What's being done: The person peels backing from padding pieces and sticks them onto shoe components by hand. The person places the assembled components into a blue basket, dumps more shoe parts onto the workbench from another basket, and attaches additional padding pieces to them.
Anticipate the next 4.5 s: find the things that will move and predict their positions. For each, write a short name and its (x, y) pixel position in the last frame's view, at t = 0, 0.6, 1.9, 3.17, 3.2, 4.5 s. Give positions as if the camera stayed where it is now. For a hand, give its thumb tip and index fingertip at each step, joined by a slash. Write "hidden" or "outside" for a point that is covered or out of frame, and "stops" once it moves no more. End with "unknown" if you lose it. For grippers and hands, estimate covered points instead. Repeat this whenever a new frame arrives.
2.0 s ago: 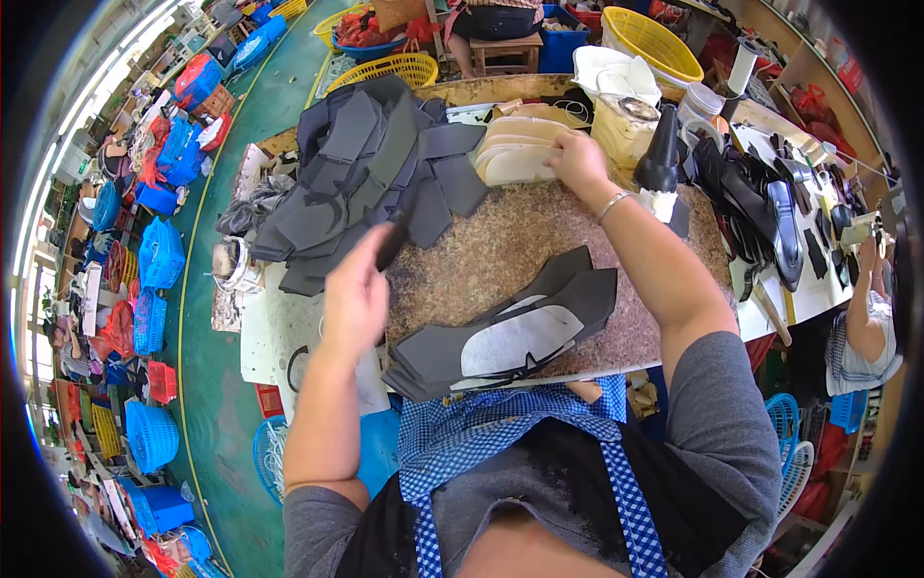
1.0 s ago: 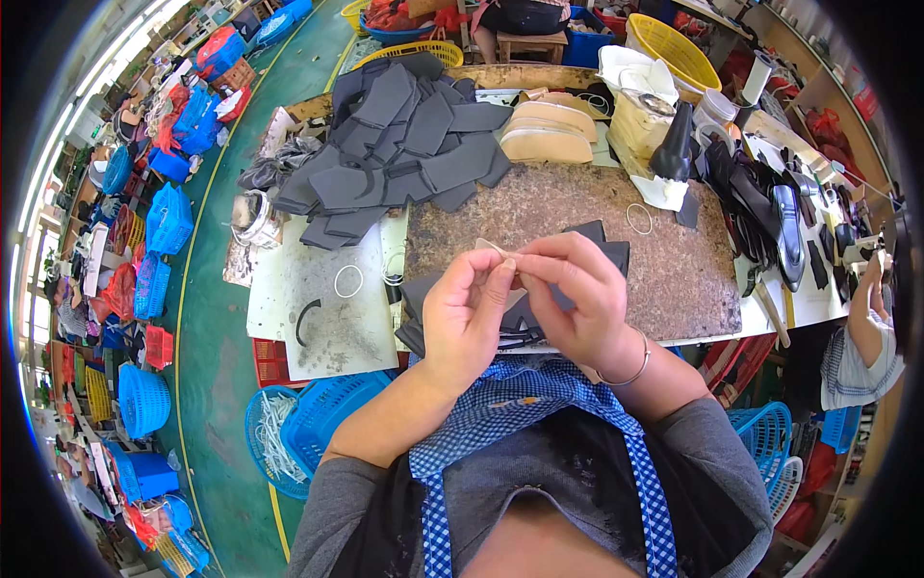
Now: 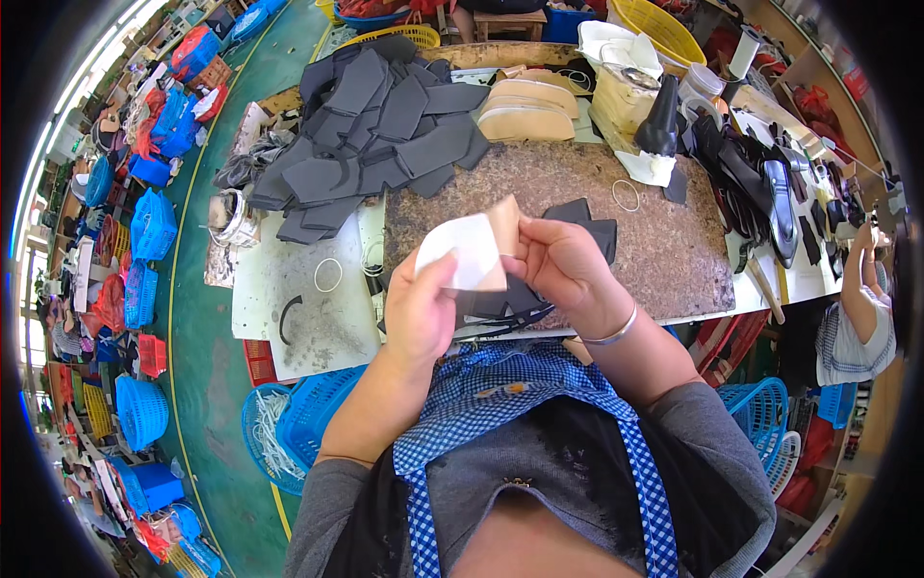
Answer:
white padding piece with tan backing: (462, 251) (467, 250) (462, 266) (503, 289) stops
tan backing paper: (504, 225) (501, 259) (526, 251) hidden hidden hidden
left hand: (444, 256)/(463, 231) (468, 259)/(452, 214) (452, 277)/(462, 229) (474, 287)/(452, 264) (475, 287)/(453, 265) (400, 222)/(386, 191)
right hand: (522, 208)/(504, 209) (531, 300)/(528, 274) (545, 239)/(532, 238) (534, 285)/(552, 275) (535, 286)/(552, 276) (561, 117)/(558, 118)

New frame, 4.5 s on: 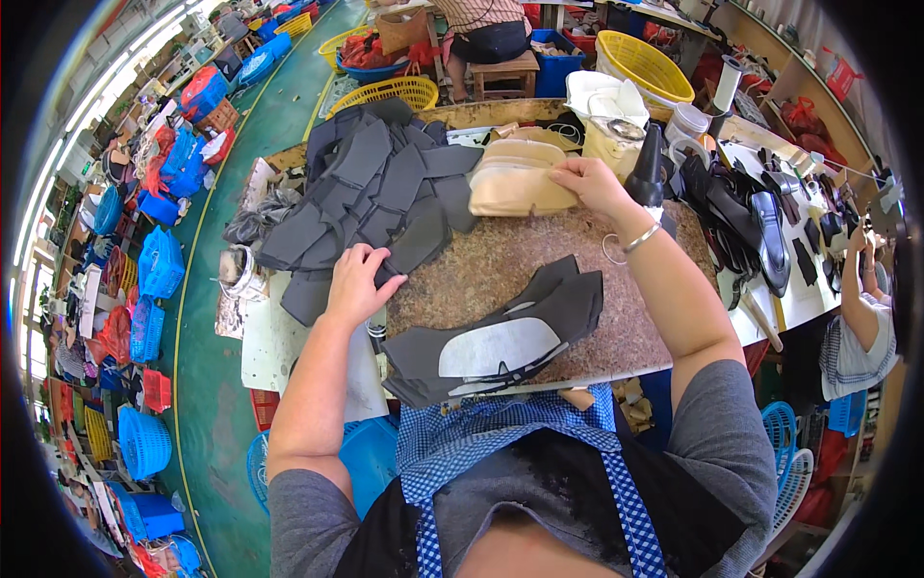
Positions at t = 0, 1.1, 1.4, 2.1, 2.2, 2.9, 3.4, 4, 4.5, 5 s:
white padding piece with tan backing: (523, 189) (563, 191) (575, 173) (649, 271) (670, 339) (487, 242) (637, 193) (461, 290) (434, 288) (440, 301)
dark gray shoe component: (409, 243) (421, 250) (407, 221) (496, 352) stops
tan notched padding piece: hidden (535, 230) (543, 223) (555, 222) (552, 224) (520, 242) (492, 258) stops
left hand: (401, 284)/(388, 253) (404, 278)/(399, 252) (390, 243)/(396, 222) (544, 273)/(543, 248) (537, 268)/(533, 242) (471, 234)/(486, 235) (461, 260)/(444, 242) (478, 300)/(486, 291) (453, 301)/(463, 291) (448, 306)/(455, 301)
right hand: (550, 175)/(548, 176) (577, 187)/(570, 185) (597, 170)/(590, 163) (658, 207)/(652, 214) (657, 310)/(644, 299) (507, 261)/(497, 246) (670, 194)/(668, 189) (497, 301)/(488, 289) (470, 296)/(463, 284) (468, 312)/(462, 301)

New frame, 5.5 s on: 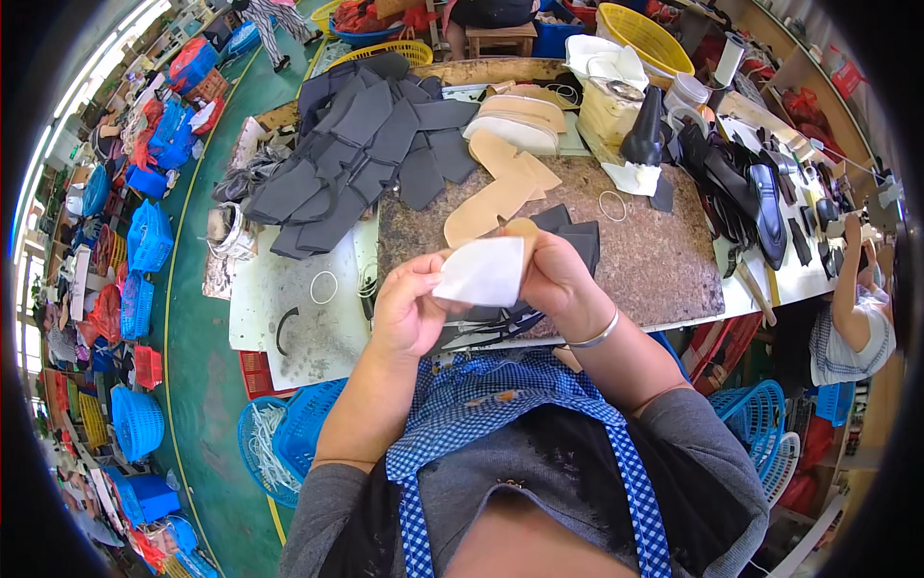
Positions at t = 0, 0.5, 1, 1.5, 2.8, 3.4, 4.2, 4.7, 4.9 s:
white padding piece with tan backing: (481, 272) (462, 274) (493, 289) (496, 294) (490, 276) (509, 277) (472, 287) stops
tan backing paper: (521, 236) hidden hidden hidden hidden (438, 292) (569, 367) hidden hidden
left hand: (432, 272)/(451, 276) (407, 288)/(435, 281) (467, 317)/(450, 284) (470, 305)/(445, 284) (435, 338)/(439, 304) (434, 306)/(436, 298) (437, 341)/(445, 314) (394, 227)/(383, 217) (371, 204)/(356, 179)
right hand: (512, 222)/(490, 224) (565, 346)/(560, 294) (510, 277)/(525, 271) (532, 282)/(546, 272) (461, 311)/(460, 301) (451, 305)/(448, 297) (564, 380)/(544, 367) (472, 258)/(467, 229) (471, 248)/(459, 230)

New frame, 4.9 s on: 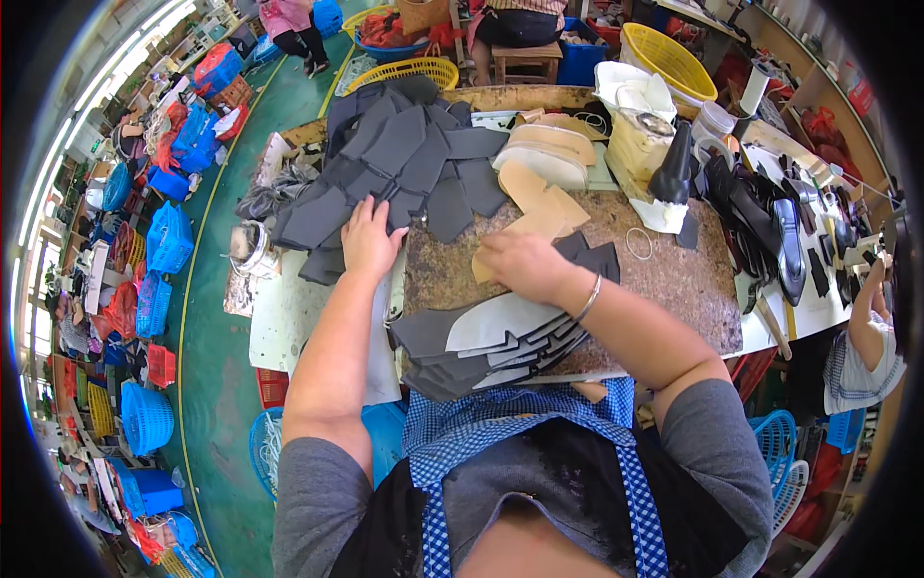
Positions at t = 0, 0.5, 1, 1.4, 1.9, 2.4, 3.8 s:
white padding piece with tan backing: hidden (486, 253) (612, 162) (539, 229) (680, 202) (591, 226) (504, 283)
dark gray shoe component: (344, 254) (331, 257) (496, 318) (512, 337) stops
tan notched padding piece: hidden hidden hidden (522, 300) (457, 243) (479, 241) (479, 241)
white notched padding piece: hidden hidden hidden hidden hidden (456, 209) (427, 270)
left hand: (400, 228)/(385, 202) (386, 227)/(379, 219) (501, 358)/(506, 335) (503, 265)/(511, 241) (420, 241)/(414, 212) (452, 189)/(447, 186) (483, 296)/(509, 270)
right hand: (498, 278)/(488, 259) (492, 254)/(498, 251) (619, 158)/(617, 163) (546, 273)/(551, 270) (704, 207)/(700, 205) (658, 213)/(647, 210) (548, 253)/(521, 251)

